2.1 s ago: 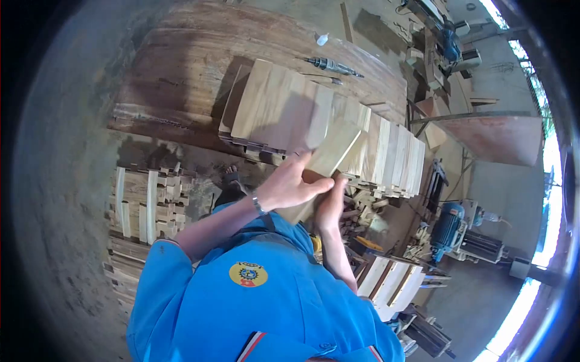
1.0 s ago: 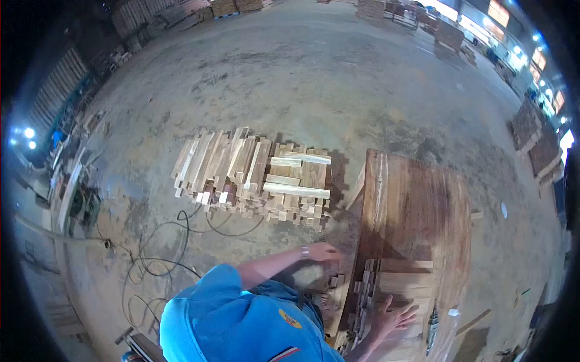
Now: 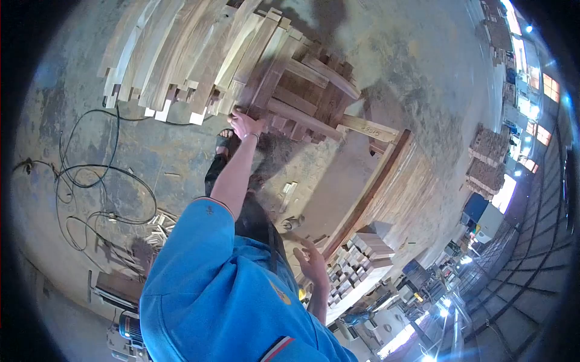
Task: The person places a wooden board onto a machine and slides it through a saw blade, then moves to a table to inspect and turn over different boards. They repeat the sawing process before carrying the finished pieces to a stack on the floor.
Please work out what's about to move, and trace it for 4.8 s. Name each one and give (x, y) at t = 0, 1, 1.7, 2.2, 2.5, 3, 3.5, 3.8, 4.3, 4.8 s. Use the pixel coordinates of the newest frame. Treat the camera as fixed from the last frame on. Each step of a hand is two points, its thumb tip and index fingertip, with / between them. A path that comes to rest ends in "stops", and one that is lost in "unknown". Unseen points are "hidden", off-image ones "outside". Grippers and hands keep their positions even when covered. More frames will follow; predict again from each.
pale greenish wooden board: (274, 74) (345, 138) (364, 192) (299, 179) (313, 172) (315, 168) (340, 172) (422, 199) (407, 291) (325, 359)
brown-grained wooden board: (258, 74) (313, 153) (255, 133) hidden hidden hidden (250, 159) (418, 167) (429, 289) (370, 342)
left hand: (262, 120)/(234, 112) (322, 187)/(305, 172) (279, 170)/(267, 161) (228, 151)/(218, 144) (216, 137)/(209, 129) (217, 135)/(212, 128) (240, 171)/(235, 161) (426, 183)/(424, 167) (449, 304)/(447, 297) (388, 354)/(378, 360)
right hand: (295, 251)/(304, 240) (343, 152)/(316, 157) (352, 197)/(350, 194) (294, 200)/(300, 199) (307, 191)/(312, 192) (310, 185)/(317, 183) (325, 187)/(326, 188) (406, 204)/(405, 196) (404, 291)/(407, 283) (324, 351)/(324, 342)

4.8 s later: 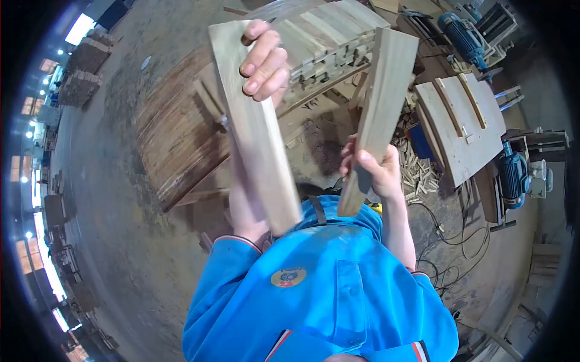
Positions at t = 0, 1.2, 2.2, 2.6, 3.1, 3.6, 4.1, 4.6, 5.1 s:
pale greenish wooden board: (379, 118) (485, 76) (484, 82) (484, 76) (483, 72) (483, 107) (482, 111) (486, 108) (493, 99)
brown-grained wooden board: (254, 127) (451, 60) (475, 60) (465, 61) (481, 71) (493, 99) (493, 104) (495, 98) (500, 88)
sliding saw table with wooden fences: (460, 122) (460, 122) (460, 122) (460, 122) (460, 122) (460, 122) (460, 122) (462, 119) (475, 109)
left hand: (217, 30)/(252, 37) (408, 32)/(410, 22) (475, 63)/(470, 62) (482, 67)/(477, 67) (481, 52)/(480, 46) (466, 70)/(462, 69) (466, 72)/(464, 72) (463, 79)/(464, 77) (473, 116)/(478, 113)
right hand: (359, 153)/(348, 141) (480, 63)/(478, 67) (462, 73)/(463, 74) (460, 75)/(459, 75) (489, 89)/(477, 85) (484, 112)/(496, 106) (485, 108)/(493, 108) (469, 93)/(492, 95) (478, 90)/(498, 90)

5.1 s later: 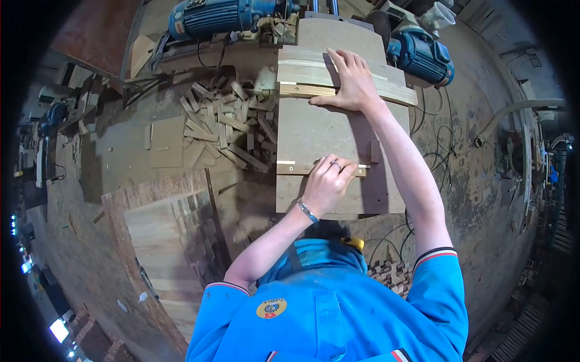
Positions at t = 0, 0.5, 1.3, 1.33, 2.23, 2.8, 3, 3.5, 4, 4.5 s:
pale greenish wooden board: (343, 80) (334, 10) (342, 5) (342, 6) (338, 83) (343, 222) (326, 197) (318, 203) (307, 199) (294, 190)
brown-grained wooden board: (339, 62) outside outside outside (337, 55) (350, 183) (329, 171) (322, 183) (318, 183) (312, 168)
sliding saw table with wooden fences: (337, 127) (329, 40) (338, 31) (338, 33) (350, 196) stops
left hand: (351, 177)/(354, 167) (351, 68)/(351, 62) (352, 60)/(349, 52) (353, 65)/(350, 56) (338, 197)/(329, 179) (275, 218)/(294, 161) (279, 194)/(302, 153) (286, 201)/(287, 155) (222, 194)/(205, 187) (223, 197)/(209, 180)
right hand: (314, 101)/(332, 49) (314, 23)/outside (313, 13)/outside (313, 14)/outside (350, 102)/(339, 45) (312, 248)/(316, 216) (289, 287)/(280, 263) (295, 187)/(303, 169) (305, 199)/(321, 170) (307, 215)/(328, 161)

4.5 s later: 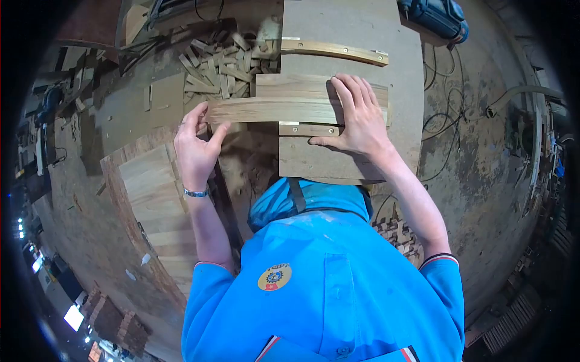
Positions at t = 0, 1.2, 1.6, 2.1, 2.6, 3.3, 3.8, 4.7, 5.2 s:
pale greenish wooden board: (299, 110) outside outside outside outside (318, 42) (197, 236) (223, 302) (224, 302)
brown-grained wooden board: (319, 87) outside outside outside outside (297, 24) (194, 223) (224, 294) (222, 290)
sliding saw table with wooden fences: (349, 86) outside outside outside outside (338, 125) stops
short wooden offcut: hidden hidden outside (241, 124) (234, 129) (217, 140) hidden hidden hidden
left hand: (221, 122)/(206, 105) outside outside (257, 125)/(257, 130) (259, 156)/(259, 160) (258, 197)/(254, 184) (232, 286)/(210, 285) (223, 321)/(225, 317) (326, 273)/(335, 273)
right hand: (315, 140)/(337, 79) outside outside outside outside (313, 70)/(296, 27) (185, 264)/(187, 255) (221, 326)/(214, 326) outside

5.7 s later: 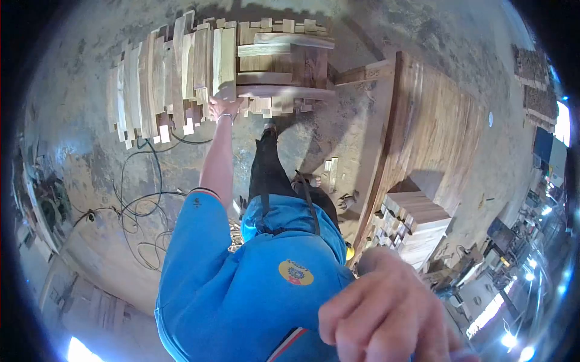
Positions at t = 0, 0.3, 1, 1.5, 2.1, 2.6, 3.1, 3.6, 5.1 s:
whitish wooden board: (229, 62) (229, 62) (229, 62) (232, 57) (407, 103) (405, 311) (376, 323) (368, 325) (327, 353)
yellowish wooden board: (217, 63) (217, 63) (218, 63) (220, 56) (410, 136) (394, 340) (361, 349) (322, 353) outside
left hand: (241, 101)/(207, 98) (241, 97)/(211, 98) (240, 94)/(212, 105) (241, 88)/(215, 85) (346, 178)/(359, 112) (390, 340)/(411, 332) (359, 331)/(370, 326) (374, 340)/(347, 338) outside
right hand: outside (557, 181)/(550, 278) (345, 126)/(340, 131) (323, 152)/(331, 147) (385, 189)/(384, 155) (402, 348)/(410, 340) (368, 349)/(372, 345) (312, 356)/(334, 359) outside

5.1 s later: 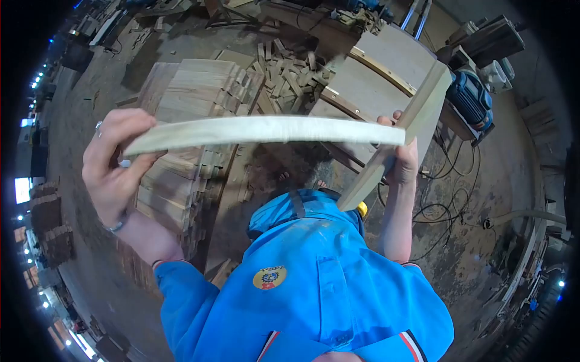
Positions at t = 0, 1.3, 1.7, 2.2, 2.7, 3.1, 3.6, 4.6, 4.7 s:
sliding saw table with wooden fences: (376, 95) (376, 95) (376, 95) (380, 105) (374, 110) (377, 97) (382, 66) (395, 47) (407, 44)
whitish wooden board: (267, 130) (354, 62) (323, 55) (410, 41) (399, 58) (399, 48) (391, 30) (409, 13) (418, 8)
yellowish wooden board: (399, 136) (390, 83) (360, 81) (402, 52) (393, 66) (390, 58) (387, 38) (408, 19) (416, 12)
left hand: (161, 152)/(146, 125) (324, 129)/(318, 110) (344, 121)/(347, 113) (372, 112)/(377, 103) (370, 112)/(375, 105) (373, 127)/(374, 111) (381, 94)/(383, 79) (412, 57)/(407, 41) (421, 48)/(417, 33)
right hand: (396, 146)/(391, 109) (352, 81)/(358, 70) (386, 106)/(343, 99) (400, 57)/(411, 34) (385, 63)/(394, 47) (379, 61)/(395, 40) (386, 55)/(408, 34) (396, 23)/(414, 12) (404, 14)/(418, 5)

